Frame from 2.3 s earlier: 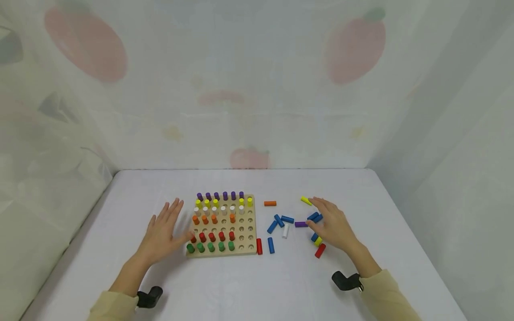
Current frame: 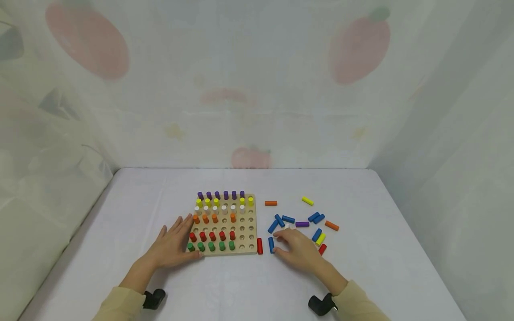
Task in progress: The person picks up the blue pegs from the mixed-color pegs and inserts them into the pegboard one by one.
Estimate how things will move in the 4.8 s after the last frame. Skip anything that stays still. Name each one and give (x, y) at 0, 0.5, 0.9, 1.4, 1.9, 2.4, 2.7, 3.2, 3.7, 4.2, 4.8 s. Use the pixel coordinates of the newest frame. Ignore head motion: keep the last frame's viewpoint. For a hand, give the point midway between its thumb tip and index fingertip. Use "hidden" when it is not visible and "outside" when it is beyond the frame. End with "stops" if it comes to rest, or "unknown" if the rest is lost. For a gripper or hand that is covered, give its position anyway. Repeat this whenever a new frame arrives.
blue peg: (271, 245) (271, 244) (271, 245) (270, 244) (270, 242) (270, 241) (269, 241) (268, 234) (265, 225) (261, 220) (253, 215)
right hand: (267, 244) (266, 245) (264, 247) (264, 246) (263, 245) (262, 244) (262, 243) (262, 236) (260, 228) (256, 223) (245, 215)

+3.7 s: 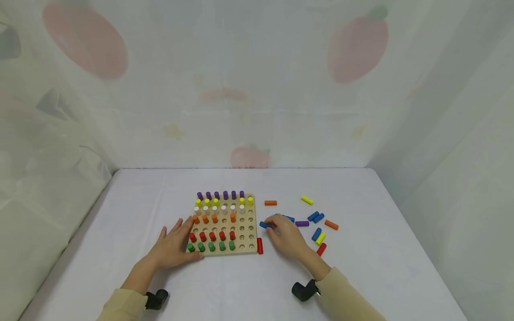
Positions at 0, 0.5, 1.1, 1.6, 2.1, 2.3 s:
blue peg: (265, 225) (261, 220) (253, 215) (247, 213) (240, 215) (237, 214)
right hand: (260, 228) (256, 222) (245, 215) (240, 215) (232, 215) (229, 215)

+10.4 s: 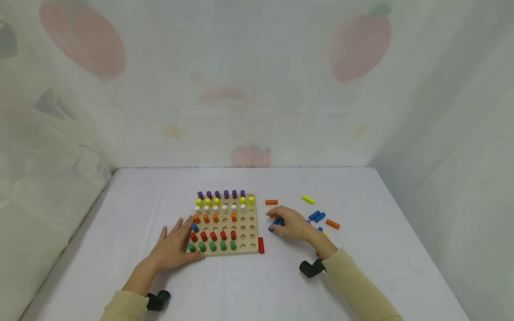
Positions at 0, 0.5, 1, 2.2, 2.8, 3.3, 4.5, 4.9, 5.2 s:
blue peg: (273, 226) (274, 227) (273, 226) (271, 223) (270, 218) (263, 215) (244, 213) (237, 213) hidden
right hand: (263, 222) (265, 225) (264, 227) (262, 225) (261, 221) (255, 219) (235, 215) (228, 216) unknown

